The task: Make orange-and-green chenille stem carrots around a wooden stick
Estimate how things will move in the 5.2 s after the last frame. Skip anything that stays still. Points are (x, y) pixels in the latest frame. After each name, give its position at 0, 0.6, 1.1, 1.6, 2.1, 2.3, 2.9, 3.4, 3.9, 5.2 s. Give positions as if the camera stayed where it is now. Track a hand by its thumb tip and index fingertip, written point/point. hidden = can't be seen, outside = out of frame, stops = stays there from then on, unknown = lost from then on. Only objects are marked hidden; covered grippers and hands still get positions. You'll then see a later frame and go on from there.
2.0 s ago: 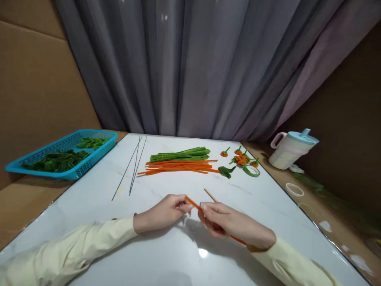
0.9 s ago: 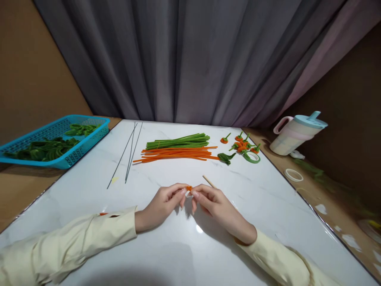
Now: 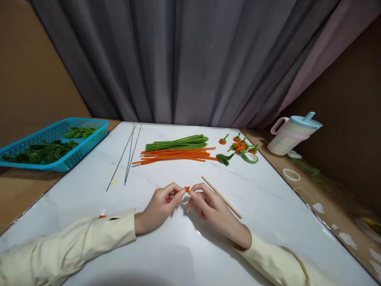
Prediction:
orange chenille stem: (201, 213) (201, 214) (202, 214) (201, 215) (189, 195) stops
orange chenille stem: (168, 200) (169, 201) (169, 202) (170, 201) (142, 211) (141, 211) (141, 211) (171, 198) (172, 198) (104, 215)
right hand: (190, 191)/(190, 197) (190, 193)/(182, 205) (189, 193)/(183, 209) (189, 196)/(181, 210) (193, 201)/(181, 187) (196, 205)/(184, 187) (195, 201)/(186, 183) stops

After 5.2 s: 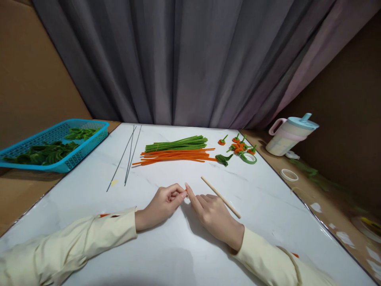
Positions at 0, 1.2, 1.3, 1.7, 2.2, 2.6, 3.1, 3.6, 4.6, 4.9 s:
orange chenille stem: (188, 193) (187, 193) (187, 193) (187, 193) (187, 192) (187, 192) (189, 192) (194, 201) (194, 200) (188, 192)
orange chenille stem: (105, 215) (107, 213) (106, 213) (106, 213) (108, 213) (110, 213) (114, 213) (140, 211) stops
left hand: (188, 193)/(182, 201) (189, 194)/(184, 201) (189, 194)/(184, 200) (188, 194)/(183, 201) (187, 195)/(183, 201) (188, 194)/(184, 204) (187, 194)/(181, 207) (186, 195)/(180, 210) (184, 195)/(182, 202) (184, 196)/(183, 204)
right hand: (196, 201)/(184, 185) (198, 201)/(186, 185) (199, 201)/(186, 185) (198, 200)/(185, 183) (198, 200)/(185, 186) (196, 199)/(185, 185) (195, 199)/(189, 189) (194, 198)/(190, 198) stops

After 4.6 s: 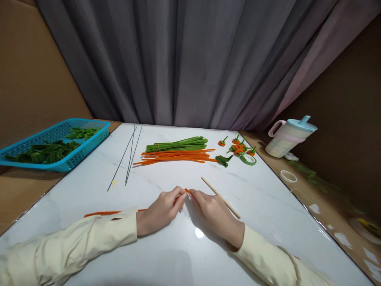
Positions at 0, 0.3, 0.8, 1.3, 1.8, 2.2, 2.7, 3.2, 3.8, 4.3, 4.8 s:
orange chenille stem: (195, 200) (189, 192) (189, 192) (189, 194) (189, 195) (189, 195) (193, 202) (190, 195) (241, 213) (240, 212) (218, 206)
wooden stick: (221, 197) (221, 197) (221, 197) (221, 197) (221, 197) (221, 197) (221, 197) (221, 197) (221, 197) (221, 197) (217, 186)
left hand: (185, 195)/(183, 202) (184, 196)/(183, 204) (183, 196)/(186, 200) (184, 200)/(188, 200) (184, 199)/(188, 202) (185, 198)/(187, 202) (184, 200)/(188, 202) (180, 201)/(187, 202) (176, 205)/(189, 198) (183, 199)/(189, 200) (184, 199)/(186, 202)
right hand: (195, 199)/(190, 196) (195, 200)/(189, 198) (195, 200)/(191, 202) (195, 200)/(190, 202) (195, 200)/(191, 202) (196, 201)/(192, 204) (194, 200)/(193, 206) (196, 203)/(193, 206) (197, 202)/(193, 202) (193, 197)/(188, 187) (212, 184)/(206, 178)

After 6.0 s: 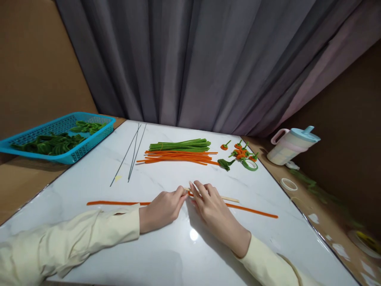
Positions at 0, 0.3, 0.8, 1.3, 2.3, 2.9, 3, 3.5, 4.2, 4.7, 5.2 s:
orange chenille stem: (232, 206) (231, 202) (219, 183) (223, 186) (232, 204) (233, 204) (232, 204) (243, 207) (235, 210) (230, 198) (230, 198)
orange chenille stem: (141, 203) (141, 203) (141, 203) (141, 203) (142, 200) (144, 198) (144, 198) (142, 198) (142, 198) (148, 195) (147, 196)
wooden stick: (223, 197) (220, 193) (223, 190) (227, 193) (228, 197) (227, 196) (228, 194) (234, 195) (228, 199) stops
left hand: (185, 197)/(184, 200) (186, 200)/(186, 201) (187, 201)/(189, 199) (186, 199)/(189, 197) (181, 202)/(188, 196) (179, 203)/(190, 197) (180, 201)/(189, 196) (185, 197)/(186, 197) (185, 198)/(186, 200) (182, 205)/(189, 201) (186, 197)/(188, 201)
right hand: (198, 199)/(189, 185) (198, 197)/(187, 184) (199, 194)/(190, 183) (203, 195)/(194, 183) (195, 195)/(195, 189) (198, 196)/(194, 193) (197, 195)/(198, 192) (199, 186)/(199, 177) (195, 197)/(190, 198) (195, 201)/(193, 204) (198, 196)/(191, 195)

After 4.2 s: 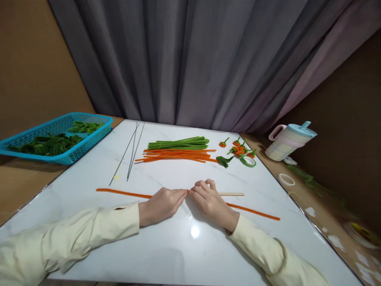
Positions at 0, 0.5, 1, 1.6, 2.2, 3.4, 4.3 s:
orange chenille stem: (233, 206) (229, 194) (229, 194) (229, 196) (232, 202) (228, 191) (233, 203)
right hand: (194, 194)/(190, 194) (194, 197)/(193, 201) (197, 193)/(190, 192) (195, 194)/(188, 192) (197, 198)/(190, 198) (197, 197)/(192, 203) (197, 197)/(192, 200)

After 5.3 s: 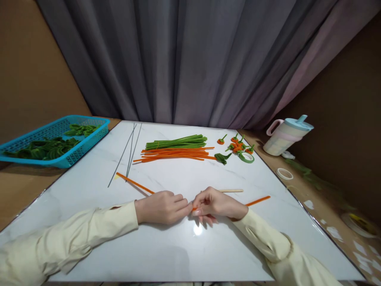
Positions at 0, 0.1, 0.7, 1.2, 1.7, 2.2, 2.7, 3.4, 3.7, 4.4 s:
orange chenille stem: (247, 204) (251, 206) (255, 212) (230, 198) (233, 194) (229, 196) (220, 193) (218, 190) (214, 187) (214, 187)
orange chenille stem: (151, 192) (151, 192) (147, 202) (188, 206) (187, 200) (174, 207) (151, 213) (151, 210) stops
left hand: (184, 209)/(184, 209) (185, 209)/(187, 208) (184, 211)/(186, 216) (191, 205)/(186, 213) (191, 198)/(189, 206) (191, 202)/(182, 213) (187, 199)/(180, 203) (186, 192)/(183, 198) (186, 192)/(184, 197) (187, 193)/(186, 199)
right hand: (193, 216)/(196, 217) (196, 212)/(196, 216) (195, 211)/(196, 216) (204, 209)/(194, 213) (200, 199)/(191, 199) (198, 203)/(191, 208) (207, 177)/(207, 177) (224, 200)/(217, 196) (218, 203)/(212, 204) (205, 219)/(195, 215)

